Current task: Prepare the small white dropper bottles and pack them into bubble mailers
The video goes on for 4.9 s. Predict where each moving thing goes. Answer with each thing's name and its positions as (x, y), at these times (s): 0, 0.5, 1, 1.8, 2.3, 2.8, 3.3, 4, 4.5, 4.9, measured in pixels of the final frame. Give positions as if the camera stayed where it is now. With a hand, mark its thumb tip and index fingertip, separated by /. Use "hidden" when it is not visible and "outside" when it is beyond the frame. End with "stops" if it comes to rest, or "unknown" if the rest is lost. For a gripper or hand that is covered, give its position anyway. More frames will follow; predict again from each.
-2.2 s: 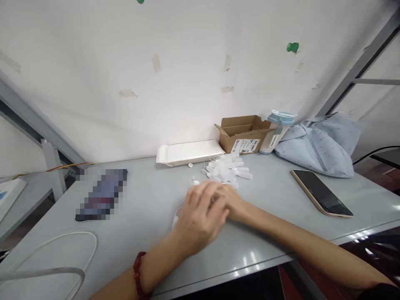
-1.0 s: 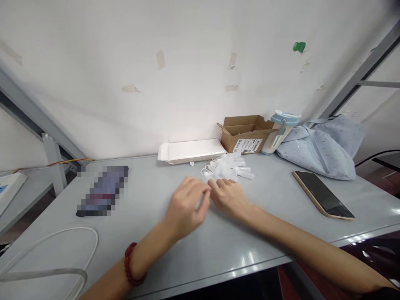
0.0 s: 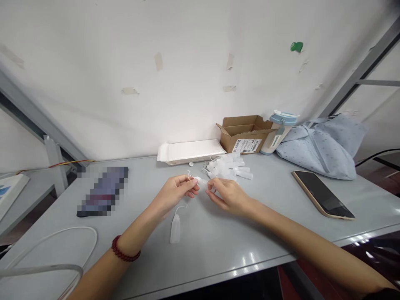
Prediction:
small white dropper bottle: (202, 183) (207, 187) (209, 187) (209, 186) (209, 186) (207, 188) (208, 186) (212, 190) (209, 187) (209, 189)
left hand: (198, 180)/(200, 187) (202, 185)/(202, 193) (204, 186)/(201, 200) (200, 183)/(203, 195) (204, 186)/(206, 198) (206, 192)/(205, 200) (206, 183)/(204, 202) (209, 197)/(206, 204) (211, 189)/(203, 207) (208, 194)/(202, 200)
right hand: (210, 192)/(209, 191) (208, 192)/(207, 184) (209, 190)/(210, 187) (209, 189)/(207, 187) (210, 187)/(208, 184) (210, 181)/(211, 190) (210, 187)/(207, 185) (212, 175)/(218, 189) (212, 182)/(211, 192) (208, 179)/(217, 191)

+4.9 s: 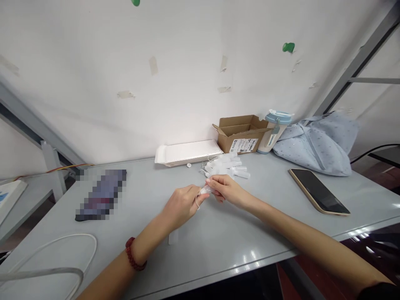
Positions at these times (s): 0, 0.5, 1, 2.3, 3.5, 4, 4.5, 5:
small white dropper bottle: (207, 189) (215, 168) (213, 172) (204, 180) stops
small white dropper bottle: (174, 238) (174, 238) (174, 238) (179, 219) (194, 199) (192, 197) (193, 197) (196, 192)
left hand: (206, 194)/(200, 201) (187, 173)/(195, 166) (186, 172)/(192, 168) (186, 179)/(184, 182) (194, 188)/(194, 191) (190, 184)/(186, 194) (194, 188)/(184, 200) (194, 185)/(193, 187)
right hand: (205, 179)/(214, 191) (216, 170)/(216, 166) (216, 173)/(216, 172) (181, 247)/(179, 229) (199, 205)/(196, 206) (201, 204)/(196, 205) (204, 203)/(196, 205) (204, 196)/(196, 199)

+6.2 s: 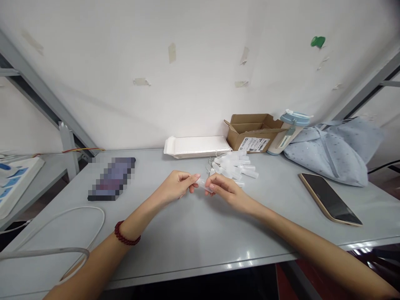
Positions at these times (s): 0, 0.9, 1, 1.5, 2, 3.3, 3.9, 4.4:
small white dropper bottle: (204, 186) (205, 182) (205, 182) (207, 188) (208, 181) (209, 181) (210, 183) (211, 176)
small white bottle cap: (198, 181) (199, 182) (198, 182) (200, 191) (201, 181) (203, 181) (206, 184) (205, 175)
left hand: (202, 175)/(194, 191) (202, 175)/(197, 194) (202, 175)/(196, 195) (206, 182)/(198, 192) (202, 175)/(203, 192) (204, 175)/(202, 193) (208, 181)/(204, 195) (197, 170)/(198, 179)
right hand: (210, 185)/(207, 190) (213, 179)/(210, 180) (212, 181)/(209, 180) (213, 181)/(210, 188) (212, 182)/(208, 178) (213, 178)/(211, 185) (213, 180)/(216, 189) (216, 174)/(212, 177)

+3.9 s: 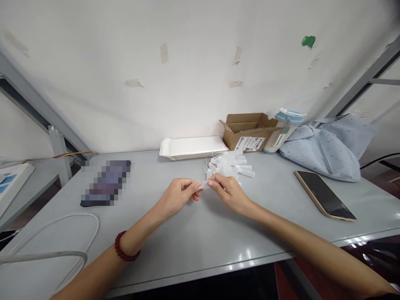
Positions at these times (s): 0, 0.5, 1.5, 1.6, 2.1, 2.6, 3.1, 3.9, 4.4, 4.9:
small white dropper bottle: (206, 184) (207, 177) (210, 174) (209, 174) (208, 175) (209, 175) (209, 176) (208, 179) (209, 177) (192, 167)
small white bottle cap: (202, 185) (201, 176) (203, 173) (202, 174) (202, 175) (203, 175) (203, 176) (202, 180) (202, 177) (185, 168)
left hand: (204, 182)/(200, 196) (193, 172)/(195, 181) (191, 171)/(193, 177) (190, 172)/(193, 178) (195, 175)/(196, 183) (194, 175)/(196, 183) (194, 175)/(195, 184) (198, 181)/(197, 191) (192, 174)/(193, 182) (182, 168)/(181, 175)
right hand: (209, 181)/(212, 190) (212, 174)/(209, 178) (213, 174)/(209, 171) (213, 175)/(209, 172) (213, 174)/(209, 172) (213, 175)/(209, 172) (213, 175)/(209, 173) (211, 179)/(206, 177) (213, 177)/(207, 174) (213, 176)/(210, 171)

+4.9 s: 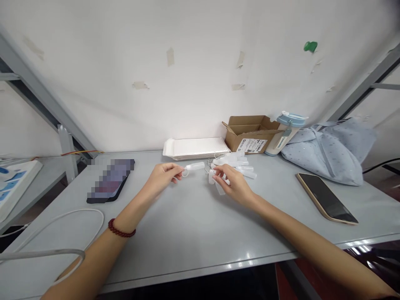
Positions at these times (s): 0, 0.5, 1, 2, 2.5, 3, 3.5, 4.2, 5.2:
small white dropper bottle: (196, 167) (183, 169) stops
small white bottle cap: (188, 167) (177, 168) stops
left hand: (185, 168)/(184, 175) (175, 165)/(173, 172) (172, 167)/(173, 166) (187, 177)/(191, 171) (192, 179)/(195, 185) (194, 179)/(197, 183) (196, 179)/(198, 183) (197, 184)/(201, 189) (199, 187)/(201, 191)
right hand: (215, 176)/(213, 171) (211, 185)/(207, 180) (209, 187)/(208, 183) (214, 178)/(210, 175) (214, 178)/(212, 173) (215, 178)/(212, 173) (216, 177)/(213, 172) (215, 179)/(211, 176) (215, 180)/(210, 178)

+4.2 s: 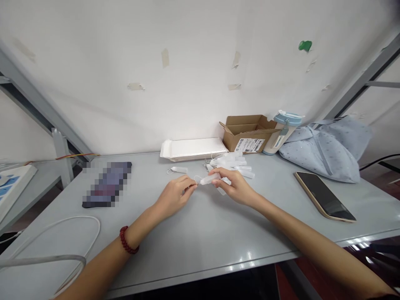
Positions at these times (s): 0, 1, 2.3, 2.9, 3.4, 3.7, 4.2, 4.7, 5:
small white dropper bottle: (209, 179) (209, 181) (216, 181) (208, 182) (205, 183) (186, 176) (179, 172) stops
small white dropper bottle: (221, 190) (221, 190) (221, 190) (221, 190) (221, 190) (221, 190) (211, 184) (208, 184) (208, 184)
left hand: (195, 186)/(199, 190) (197, 189)/(199, 192) (198, 189)/(200, 194) (198, 186)/(200, 193) (195, 183)/(195, 191) (178, 175)/(176, 182) (171, 176)/(164, 183) (187, 177)/(187, 180) (198, 187)/(196, 193)
right hand: (212, 180)/(209, 177) (212, 181)/(207, 179) (215, 185)/(215, 190) (214, 178)/(210, 179) (209, 186)/(203, 181) (212, 182)/(212, 178) (211, 189)/(214, 183) (209, 185)/(209, 188) (210, 181)/(210, 190)

